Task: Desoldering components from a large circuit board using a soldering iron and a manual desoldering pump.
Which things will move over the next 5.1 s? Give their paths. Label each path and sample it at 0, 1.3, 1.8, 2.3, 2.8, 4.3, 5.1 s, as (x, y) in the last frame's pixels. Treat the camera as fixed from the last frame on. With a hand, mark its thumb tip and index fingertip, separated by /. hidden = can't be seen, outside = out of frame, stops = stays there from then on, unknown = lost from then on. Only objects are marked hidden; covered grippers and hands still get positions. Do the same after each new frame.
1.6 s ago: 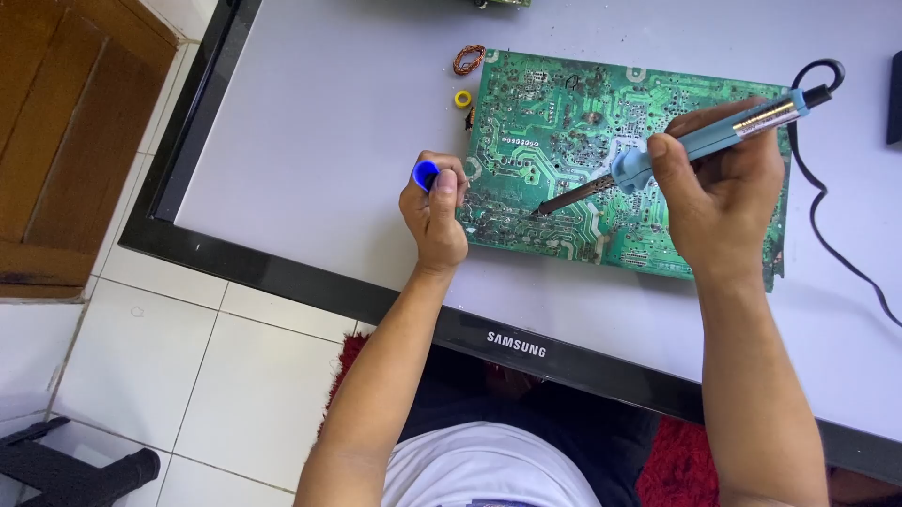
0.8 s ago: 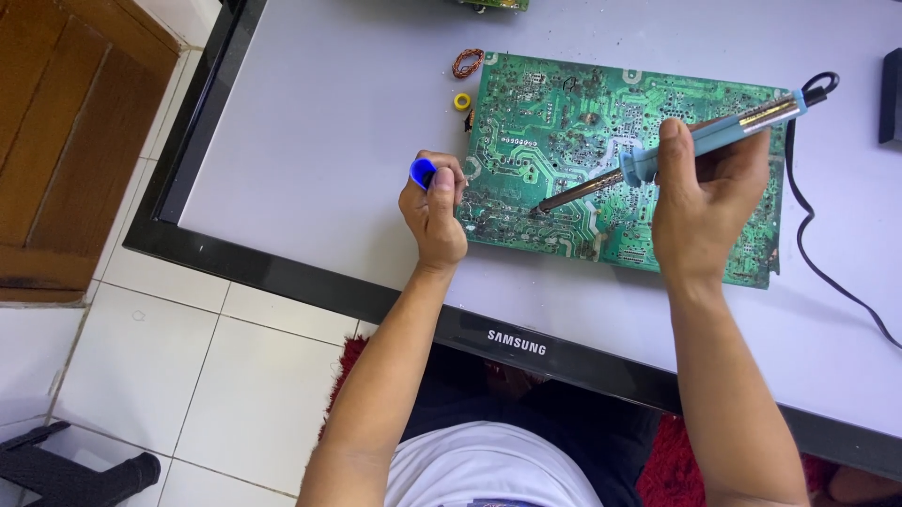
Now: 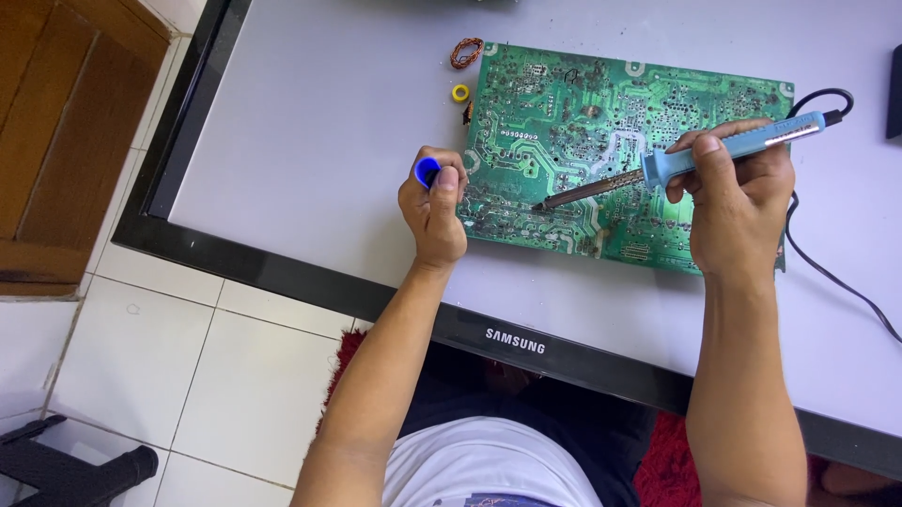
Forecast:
light blue soldering iron: (682, 162) (677, 164) (667, 171) (652, 155) (624, 151) (693, 180) (689, 193)
right hand: (704, 137)/(705, 143) (688, 160)/(699, 145) (682, 185)/(669, 178) (657, 172)/(642, 166) (599, 139)/(617, 151) (708, 159)/(714, 169) (694, 188)/(709, 176)

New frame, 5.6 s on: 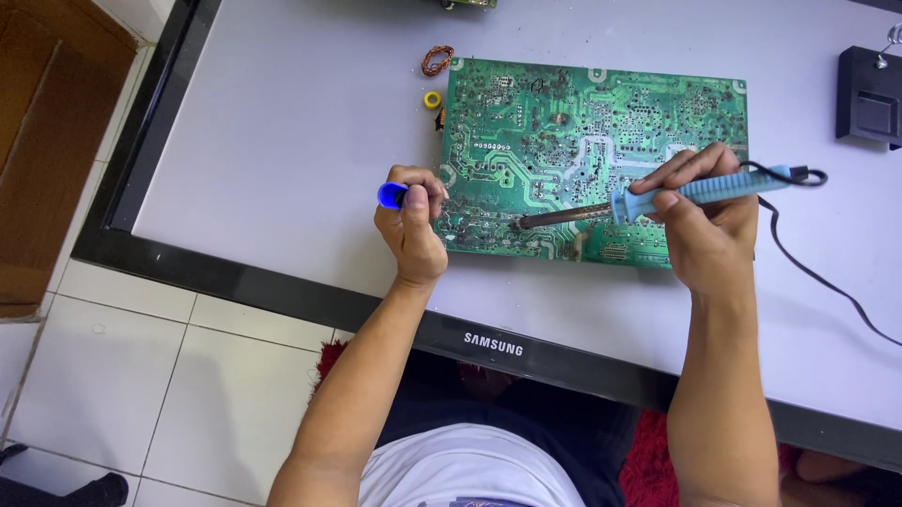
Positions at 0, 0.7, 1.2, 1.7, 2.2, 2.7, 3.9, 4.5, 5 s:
light blue soldering iron: (654, 200) (653, 203) (639, 189) (633, 187) (631, 192) (628, 182) (631, 182) (631, 199) (626, 213)
right hand: (659, 193)/(676, 182) (673, 204)/(676, 196) (652, 169)/(662, 176) (646, 166)/(658, 174) (636, 177)/(656, 177) (636, 158)/(654, 172) (650, 163)/(643, 174) (652, 195)/(648, 193) (664, 230)/(642, 212)

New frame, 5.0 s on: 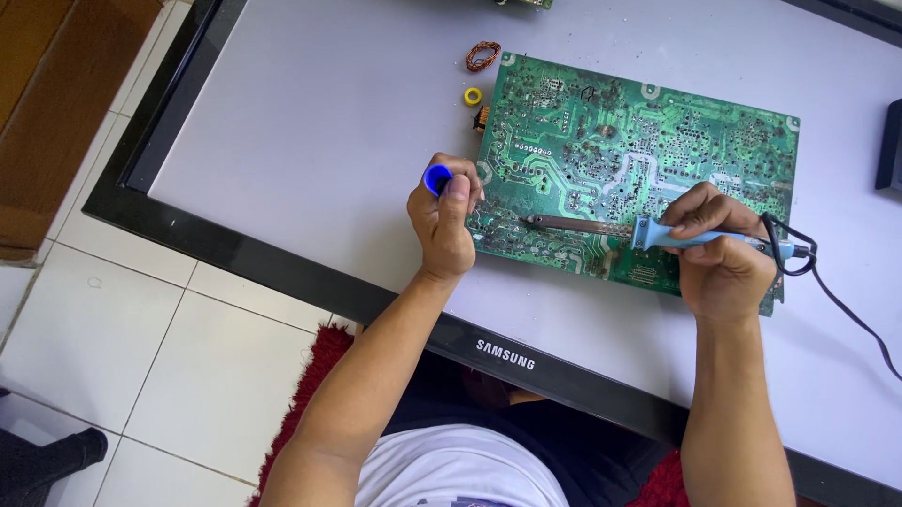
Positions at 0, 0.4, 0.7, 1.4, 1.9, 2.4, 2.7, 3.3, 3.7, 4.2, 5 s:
light blue soldering iron: (664, 235) (663, 244) (660, 252) (684, 218) (665, 224) (665, 218) (664, 213) (667, 216) (669, 218) (670, 241) (676, 228)
right hand: (702, 257)/(681, 236) (690, 277)/(678, 254) (676, 288)/(669, 262) (716, 211)/(716, 217) (692, 210)/(700, 219) (694, 190)/(707, 222) (698, 185)/(706, 216) (704, 189)/(704, 218) (704, 190)/(706, 222) (687, 221)/(701, 244) (709, 198)/(709, 234)

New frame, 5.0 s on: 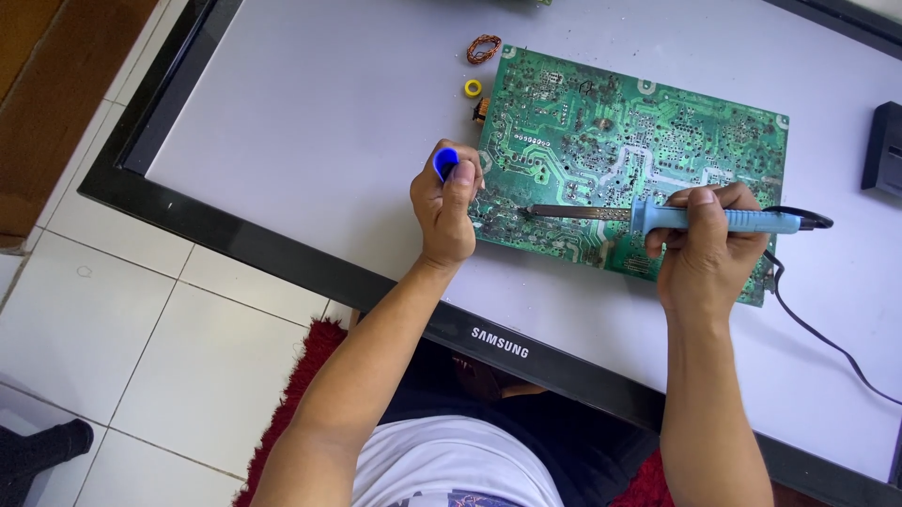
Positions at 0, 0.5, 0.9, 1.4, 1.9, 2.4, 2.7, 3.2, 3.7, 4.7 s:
light blue soldering iron: (668, 218) (662, 231) (648, 240) (645, 228) (654, 225) (660, 220) (663, 219) (664, 217) (665, 217) (749, 213)
blue and silver desoldering pump: (450, 168) (451, 169) (452, 169) (453, 170) (396, 146) (442, 121) (476, 136) (482, 137) (479, 138) (531, 164)
left hand: (464, 166)/(477, 180) (467, 165)/(480, 181) (467, 166)/(480, 181) (468, 166)/(481, 181) (404, 133)/(431, 148) (427, 74)/(471, 108) (478, 103)/(506, 133) (497, 115)/(520, 135) (494, 118)/(512, 132) (574, 173)/(565, 159)
right hand: (700, 189)/(700, 224) (700, 204)/(689, 236) (673, 213)/(669, 242) (673, 195)/(668, 226) (685, 194)/(675, 229) (692, 190)/(684, 223) (690, 189)/(684, 225) (695, 188)/(686, 223) (697, 189)/(686, 222) (801, 181)/(782, 217)

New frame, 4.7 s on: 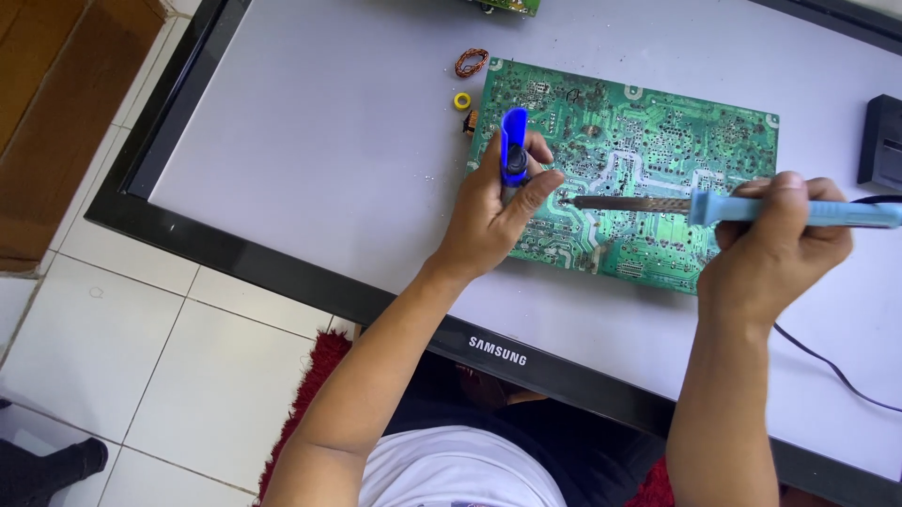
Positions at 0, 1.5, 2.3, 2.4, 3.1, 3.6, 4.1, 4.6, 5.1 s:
light blue soldering iron: (736, 210) (655, 210) (628, 149) (631, 152) (652, 180) (670, 188) (646, 194) (648, 198) (645, 203)
blue and silver desoldering pump: (513, 169) (435, 140) (433, 151) (433, 151) (432, 157) (431, 157) (430, 165) (437, 176) (438, 176)
left hand: (554, 177)/(546, 163) (451, 137)/(476, 147) (454, 145)/(472, 160) (452, 147)/(470, 160) (451, 152)/(465, 167) (449, 153)/(465, 168) (436, 128)/(459, 140) (444, 139)/(480, 149) (445, 140)/(479, 141)
right hand: (786, 176)/(768, 212) (668, 203)/(675, 193) (623, 107)/(648, 122) (630, 123)/(636, 132) (664, 155)/(690, 153) (665, 169)/(712, 173) (647, 179)/(685, 176) (644, 184)/(688, 177) (641, 189)/(691, 181)

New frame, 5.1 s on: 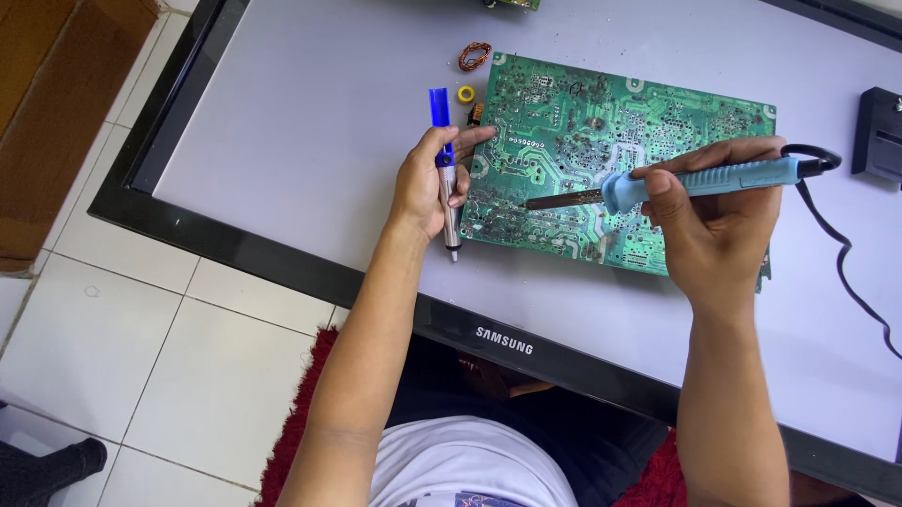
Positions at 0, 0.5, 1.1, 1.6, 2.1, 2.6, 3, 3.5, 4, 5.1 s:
light blue soldering iron: (655, 187) (642, 185) (611, 191) (612, 184) (605, 194) (598, 199) (598, 174) (630, 162) (636, 156) (659, 185)
blue and silver desoldering pump: (445, 168) (445, 169) (443, 170) (444, 168) (444, 170) (444, 169) (442, 168) (445, 168) (446, 169) (483, 137)
left hand: (453, 131)/(486, 132) (451, 129)/(480, 132) (451, 131)/(478, 131) (453, 131)/(478, 131) (453, 132)/(482, 132) (452, 131)/(482, 129) (450, 131)/(476, 129) (453, 131)/(480, 128) (454, 131)/(482, 127) (486, 108)/(506, 121)
right hand: (652, 173)/(700, 164) (629, 176)/(679, 161) (584, 189)/(616, 173) (583, 176)/(618, 165) (584, 203)/(610, 179) (572, 198)/(596, 184) (568, 172)/(591, 168) (605, 149)/(646, 137) (609, 148)/(647, 135) (654, 171)/(690, 166)

